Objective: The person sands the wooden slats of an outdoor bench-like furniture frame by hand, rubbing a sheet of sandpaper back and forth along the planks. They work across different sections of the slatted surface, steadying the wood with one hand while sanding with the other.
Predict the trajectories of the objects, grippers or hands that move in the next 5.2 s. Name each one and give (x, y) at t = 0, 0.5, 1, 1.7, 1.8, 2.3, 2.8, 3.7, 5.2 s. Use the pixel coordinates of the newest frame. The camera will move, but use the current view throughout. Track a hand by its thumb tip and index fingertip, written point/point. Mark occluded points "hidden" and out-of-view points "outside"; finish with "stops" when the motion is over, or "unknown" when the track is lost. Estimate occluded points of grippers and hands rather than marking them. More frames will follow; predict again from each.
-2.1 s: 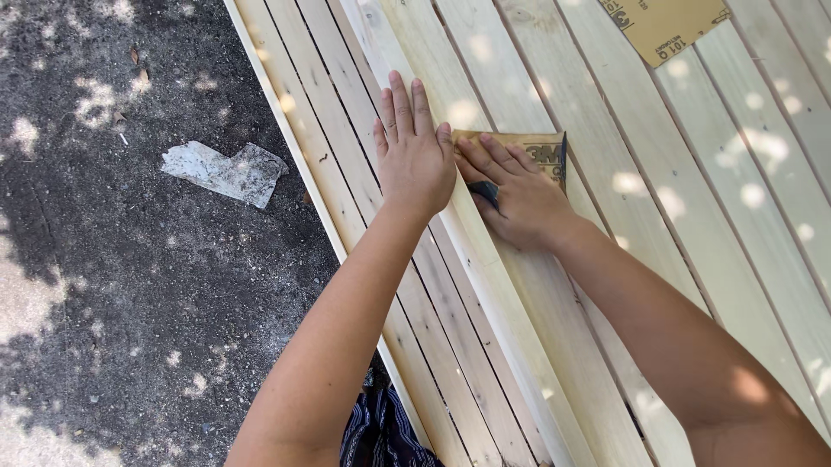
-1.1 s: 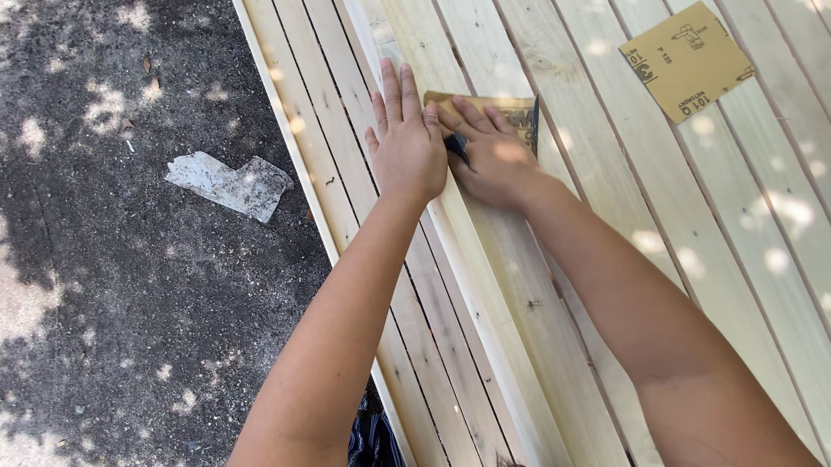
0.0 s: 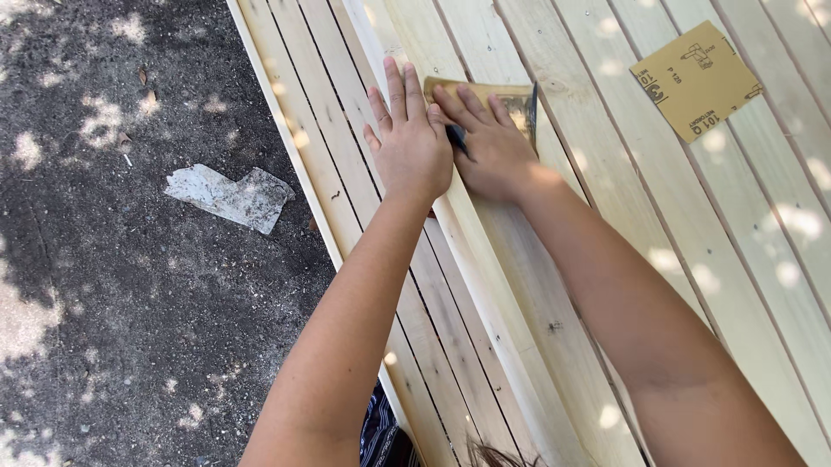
folded tan and black sandpaper: (486, 114) (470, 81) (555, 265) (540, 230) (536, 216) (540, 229) (494, 134) (541, 234) (532, 208)
left hand: (433, 105)/(406, 62) (434, 101)/(404, 58) (451, 146)/(422, 105) (447, 143)/(419, 100) (447, 142)/(418, 101) (444, 139)/(415, 98) (446, 137)/(416, 98) (441, 136)/(412, 97) (440, 126)/(408, 84)
right hand: (443, 144)/(426, 103) (427, 109)/(410, 68) (518, 300)/(493, 257) (506, 269)/(480, 228) (499, 254)/(476, 212) (503, 269)/(477, 225) (447, 161)/(427, 134) (511, 277)/(481, 243) (490, 238)/(469, 194)

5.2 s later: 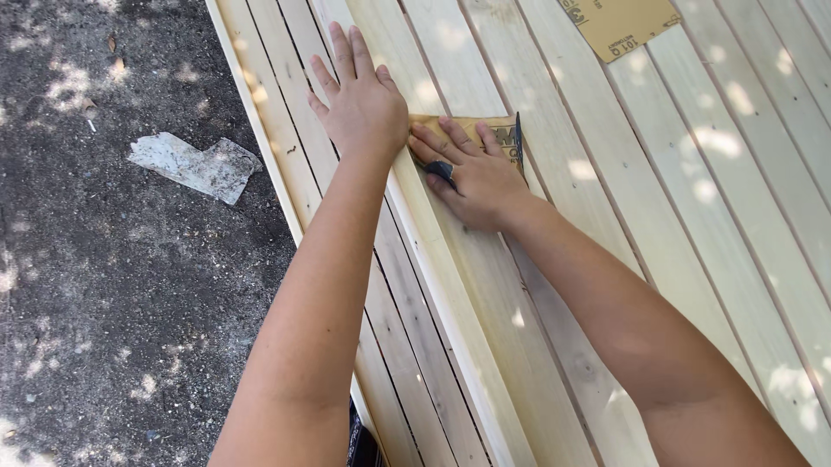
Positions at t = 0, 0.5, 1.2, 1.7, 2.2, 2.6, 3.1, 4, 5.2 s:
folded tan and black sandpaper: (469, 149) (412, 12) (489, 150) (436, 10) (485, 177) (453, 90) (441, 68) (478, 165) (477, 155)
left hand: (380, 66)/(349, 22) (374, 37)/outside (392, 73)/(360, 29) (380, 39)/outside (384, 56)/(349, 13) (390, 48)/(355, 10) (385, 35)/(352, 0) (398, 81)/(366, 43) (398, 75)/(365, 37)
right hand: (428, 179)/(409, 134) (363, 43)/outside (443, 173)/(439, 124) (377, 18)/outside (444, 206)/(429, 155) (402, 119)/(386, 73) (395, 112)/(384, 63) (439, 208)/(419, 157) (437, 192)/(413, 135)

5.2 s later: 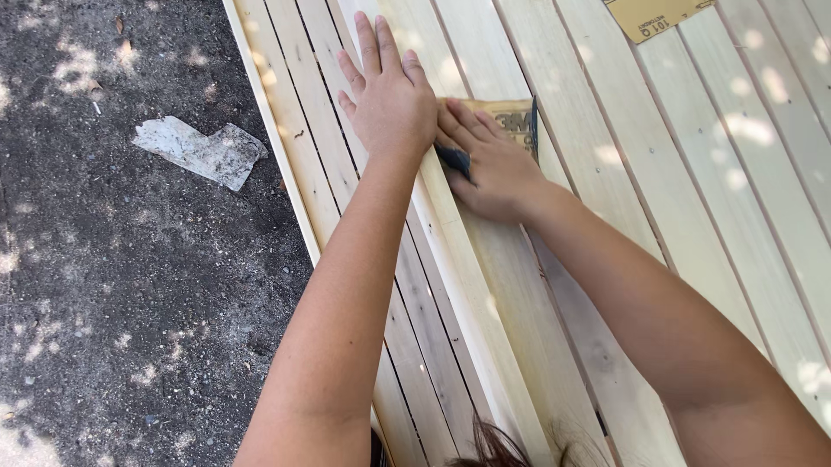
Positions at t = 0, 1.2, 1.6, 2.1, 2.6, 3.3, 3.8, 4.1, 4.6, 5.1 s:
folded tan and black sandpaper: (488, 135) (492, 138) (454, 49) (460, 72) outside (505, 170) (488, 133) (500, 170) (510, 193) (452, 52)
left hand: (410, 49)/(376, 9) (409, 45)/(377, 4) (409, 45)/(375, 7) (392, 8)/outside outside (423, 55)/(387, 21) (416, 53)/(381, 16) (414, 48)/(377, 12) (412, 47)/(375, 11) (401, 15)/outside
right hand: (446, 173)/(424, 113) (474, 146)/(465, 94) (420, 56)/(420, 6) (426, 88)/(426, 27) outside (472, 207)/(445, 161) (447, 161)/(425, 126) (470, 201)/(439, 163) (480, 232)/(448, 196) (405, 97)/(396, 52)

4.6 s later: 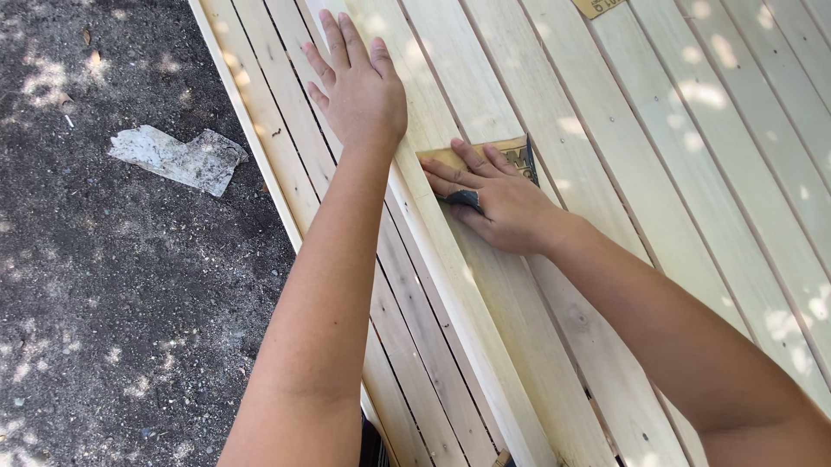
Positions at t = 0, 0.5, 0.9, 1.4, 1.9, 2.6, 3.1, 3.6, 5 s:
folded tan and black sandpaper: (480, 170) (418, 40) (408, 13) (468, 112) (504, 156) (510, 208) (499, 180) (467, 153) (407, 141)
left hand: (377, 35)/(339, 2) (364, 5)/outside outside (416, 54)/(405, 23) (436, 96)/(439, 45) (464, 159)/(489, 115) (461, 141)/(489, 110) (463, 93)/(491, 80) (423, 64)/(457, 43)
right hand: (455, 210)/(422, 177) (376, 86)/(364, 43) (361, 56)/outside (419, 114)/(427, 74) (454, 144)/(480, 106) (468, 183)/(494, 157) (451, 164)/(471, 133) (416, 133)/(435, 108) (361, 117)/(370, 110)

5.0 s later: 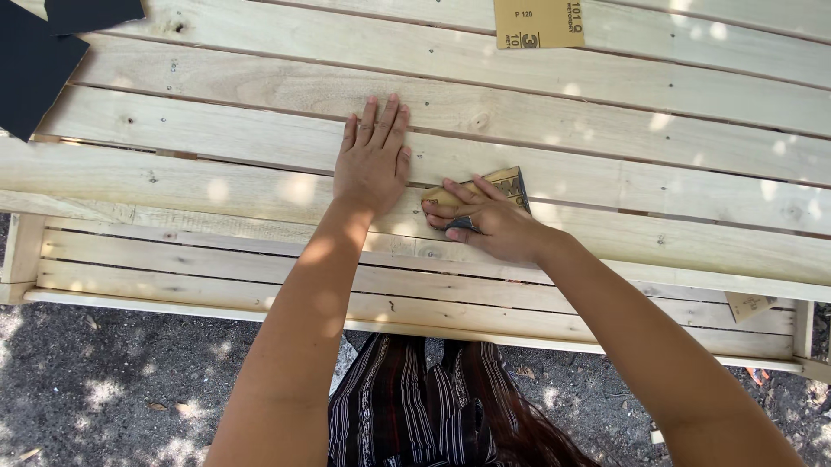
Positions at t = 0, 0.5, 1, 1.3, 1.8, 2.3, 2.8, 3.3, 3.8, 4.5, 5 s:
folded tan and black sandpaper: (478, 204) (470, 180) (460, 154) (458, 176) (454, 177) (457, 136) (463, 151) (461, 188) (465, 186) (465, 144) (464, 164)
right hand: (440, 230)/(422, 215) (433, 200)/(415, 175) (417, 151)/(418, 106) (418, 187)/(417, 140) (414, 155)/(421, 109) (419, 128)/(434, 82) (424, 131)/(441, 85) (419, 160)/(431, 113) (419, 169)/(431, 124) (424, 120)/(452, 79) (424, 140)/(449, 96)

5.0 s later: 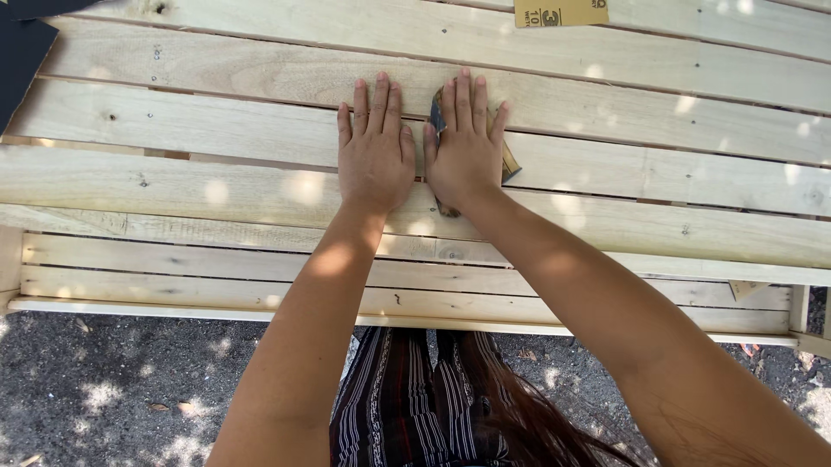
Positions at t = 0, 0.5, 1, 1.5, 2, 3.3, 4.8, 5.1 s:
folded tan and black sandpaper: (470, 150) (487, 176) (478, 180) (469, 180) (474, 185) (476, 91) (494, 196) (494, 102)
left hand: (404, 129)/(393, 84) (406, 128)/(395, 84) (407, 134)/(392, 87) (404, 132)/(391, 86) (412, 135)/(397, 88) (418, 111)/(405, 66) stops
right hand: (428, 126)/(453, 78) (441, 146)/(460, 97) (433, 161)/(454, 112) (423, 154)/(446, 103) (428, 152)/(449, 101) (437, 51)/(469, 5) (449, 159)/(475, 109) (458, 65)/(491, 24)

